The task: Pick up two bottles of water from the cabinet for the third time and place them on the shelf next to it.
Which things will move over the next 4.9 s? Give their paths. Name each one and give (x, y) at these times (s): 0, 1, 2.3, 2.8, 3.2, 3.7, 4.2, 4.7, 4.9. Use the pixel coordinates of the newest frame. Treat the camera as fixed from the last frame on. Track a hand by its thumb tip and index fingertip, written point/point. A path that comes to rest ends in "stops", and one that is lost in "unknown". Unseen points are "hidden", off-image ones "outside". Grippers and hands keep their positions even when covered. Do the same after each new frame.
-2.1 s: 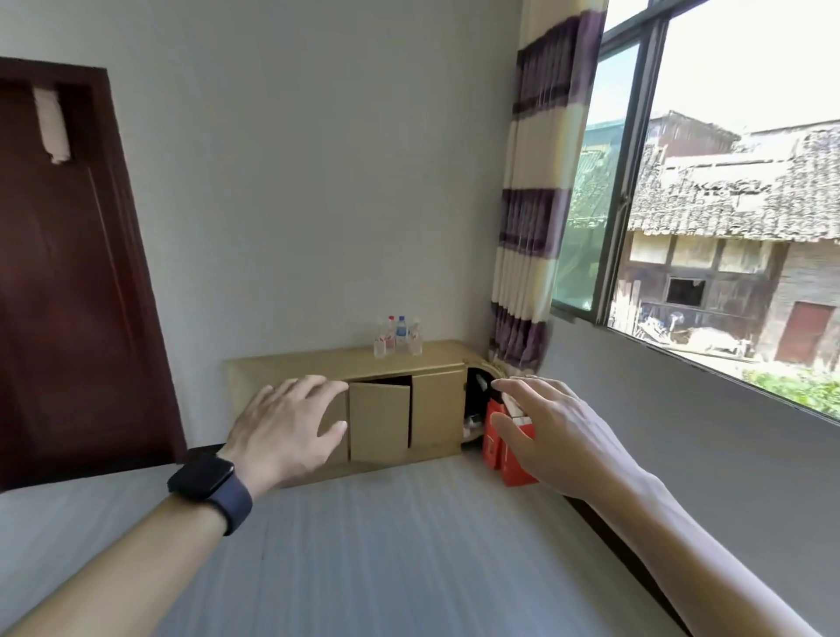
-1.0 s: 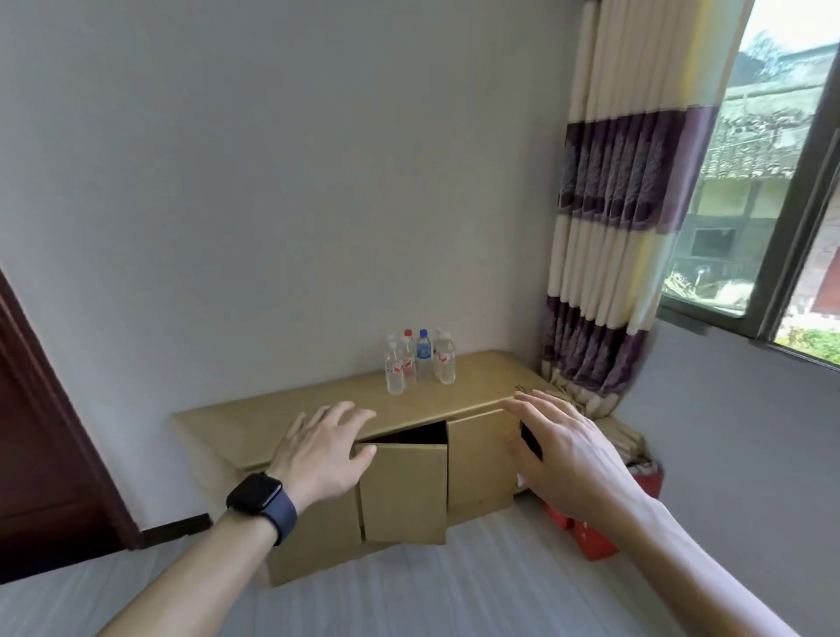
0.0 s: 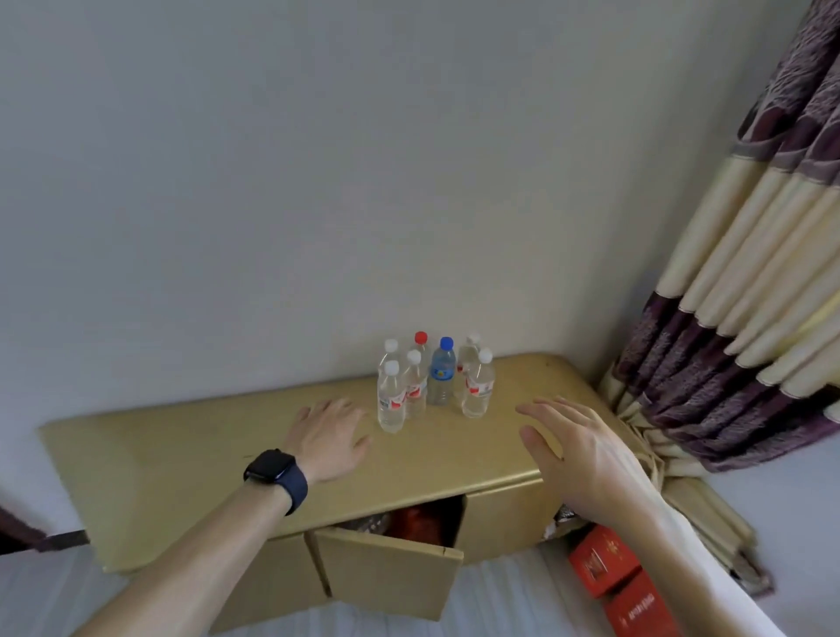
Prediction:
clear water bottle with white cap and red label: (391, 399) (393, 401) (387, 431) (447, 468) outside hidden hidden hidden hidden
clear water bottle with white cap and red label: (478, 386) (475, 391) (435, 437) (492, 521) outside hidden hidden hidden hidden
left hand: (369, 436)/(368, 408) (399, 366)/(399, 360) (390, 404)/(384, 398) (460, 445)/(455, 434) outside unknown
right hand: (525, 429)/(516, 404) (476, 357)/(489, 359) (434, 398)/(451, 397) (510, 489)/(526, 500) unknown

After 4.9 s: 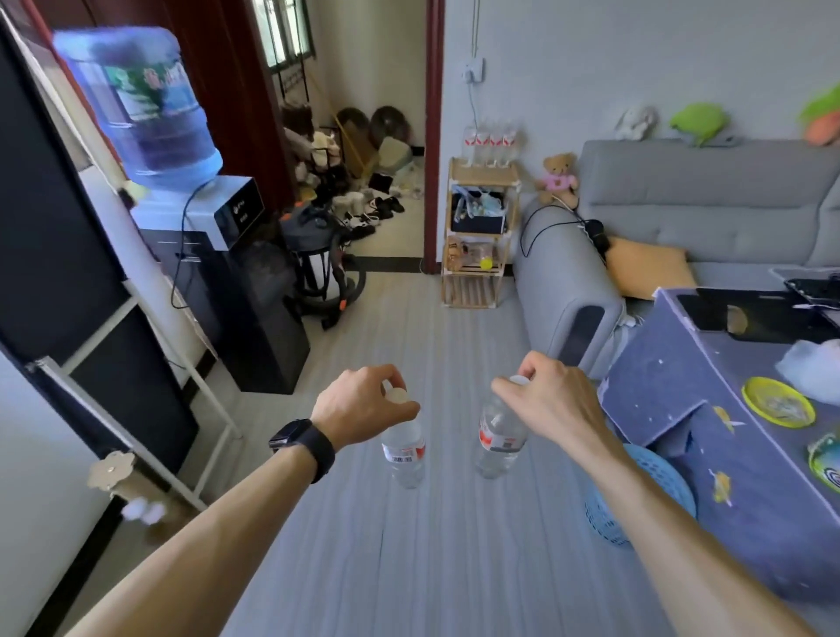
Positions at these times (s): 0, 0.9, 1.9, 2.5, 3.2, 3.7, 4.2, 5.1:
clear water bottle with white cap and red label: (404, 444) (444, 177) (485, 135) (490, 134) (495, 133) (495, 135) stops
clear water bottle with white cap and red label: (501, 433) (511, 192) (531, 138) (516, 132) (509, 132) (510, 133) (511, 131) (510, 148)
left hand: (422, 402)/(403, 392) (463, 151)/(449, 158) (494, 118)/(487, 120) (496, 125)/(492, 125) (498, 129)/(498, 127) (500, 136)/(496, 128) (504, 135)/(497, 128) (503, 143)/(493, 139)
right hand: (502, 380)/(530, 386) (518, 163)/(531, 169) (534, 117)/(541, 124) (516, 119)/(523, 123) (509, 125)/(507, 126) (511, 129)/(510, 124) (511, 129)/(511, 124) (504, 151)/(509, 148)

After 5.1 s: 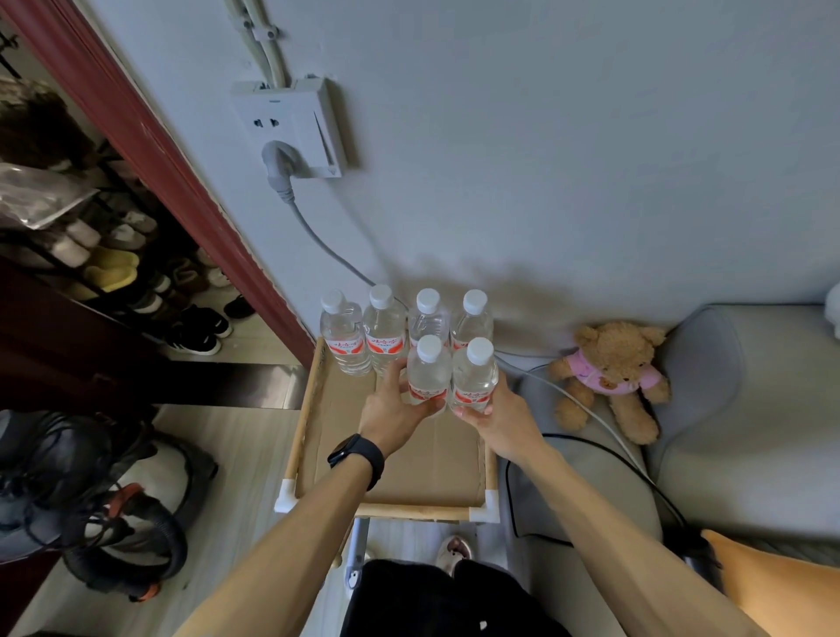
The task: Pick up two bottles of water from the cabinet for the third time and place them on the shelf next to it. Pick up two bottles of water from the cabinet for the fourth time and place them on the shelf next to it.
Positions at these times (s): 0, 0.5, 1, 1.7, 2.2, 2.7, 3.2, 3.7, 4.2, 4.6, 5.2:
left hand: (445, 393)/(415, 357) (445, 392)/(415, 352) (445, 395)/(415, 356) (450, 393)/(419, 353) (441, 406)/(408, 359) (300, 533)/(273, 498) outside unknown
right hand: (449, 405)/(473, 361) (450, 400)/(477, 360) (448, 403)/(477, 359) (447, 402)/(468, 364) (451, 417)/(465, 368) (410, 512)/(410, 476) outside unknown

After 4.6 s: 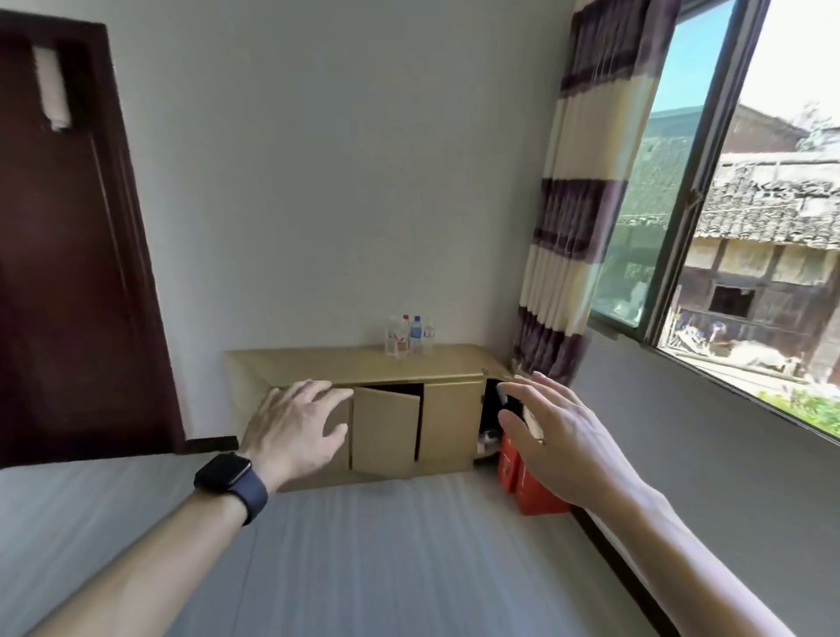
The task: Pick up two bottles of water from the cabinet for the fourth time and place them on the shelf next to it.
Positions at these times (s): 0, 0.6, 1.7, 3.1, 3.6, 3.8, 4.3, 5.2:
clear water bottle with white cap and red label: (402, 341) (402, 341) (402, 341) (400, 341) (385, 348) (389, 346) (401, 352) (487, 379)
clear water bottle with white cap and red label: (428, 338) (428, 338) (428, 338) (430, 342) (413, 345) (413, 345) (424, 351) (448, 376)
left hand: (347, 420)/(350, 384) (370, 316)/(374, 301) (371, 299)/(373, 294) (400, 323)/(399, 322) (382, 329)/(385, 328) (390, 328)/(388, 327) (409, 331)/(409, 331) (490, 334)/(500, 338)
right hand: (503, 413)/(499, 382) (457, 307)/(459, 296) (420, 290)/(422, 289) (429, 329)/(437, 331) (410, 328)/(417, 329) (410, 325)/(419, 330) (432, 335)/(435, 338) (465, 347)/(458, 352)

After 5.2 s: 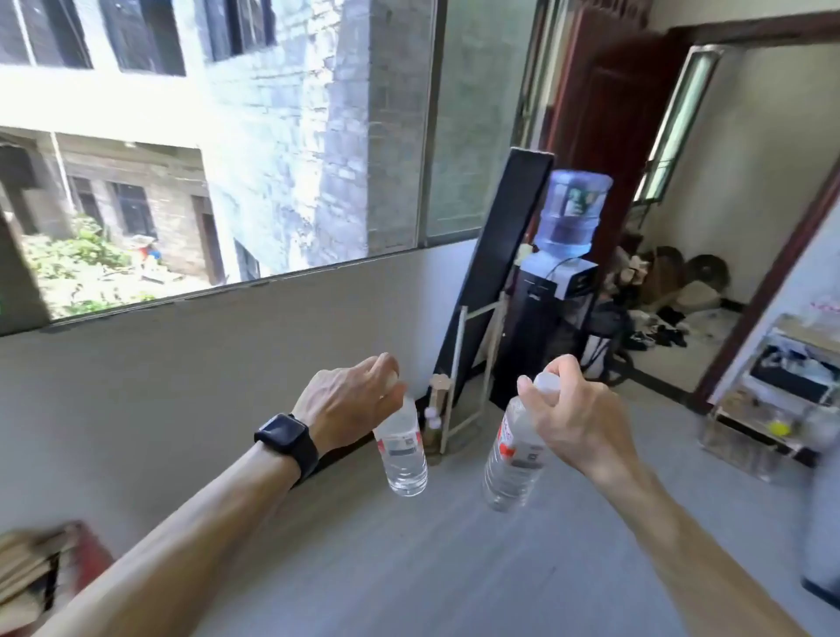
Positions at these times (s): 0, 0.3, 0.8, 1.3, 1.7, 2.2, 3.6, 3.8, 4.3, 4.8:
clear water bottle with white cap and red label: (400, 444) (570, 391) (714, 335) (783, 321) (834, 295) (819, 270) (815, 286) (815, 289) (818, 297) (816, 297)
clear water bottle with white cap and red label: (518, 447) (695, 416) (835, 361) outside outside outside outside outside outside outside
left hand: (398, 384)/(390, 376) (606, 324)/(590, 317) (764, 282)/(753, 282) (827, 277)/(817, 276) outside outside (833, 272)/(827, 272) (830, 278)/(826, 278) (830, 287)/(827, 287) (825, 290)/(826, 290)
right hand: (522, 382)/(550, 385) (699, 353)/(734, 364) outside outside outside outside outside outside outside outside

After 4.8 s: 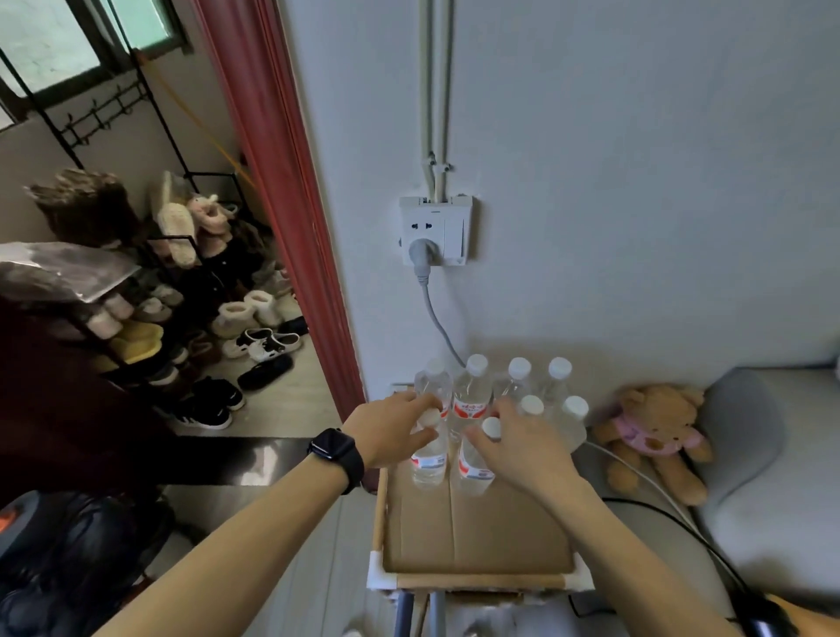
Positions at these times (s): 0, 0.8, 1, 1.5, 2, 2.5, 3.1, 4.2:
clear water bottle with white cap and red label: (478, 460) (473, 454) (473, 454) (474, 453) (470, 444) (471, 442) (468, 443) (481, 437)
left hand: (438, 429)/(441, 404) (435, 429)/(417, 407) (432, 433)/(421, 406) (435, 431)/(433, 404) (445, 426)/(439, 402) (441, 423)/(434, 396) (441, 432)/(435, 399) (418, 466)/(411, 423)
right hand: (469, 420)/(488, 421) (474, 430)/(490, 417) (468, 426)/(496, 417) (474, 424)/(492, 419) (465, 415)/(481, 410) (466, 412)/(484, 408) (466, 415)/(479, 397) (487, 437)/(497, 432)

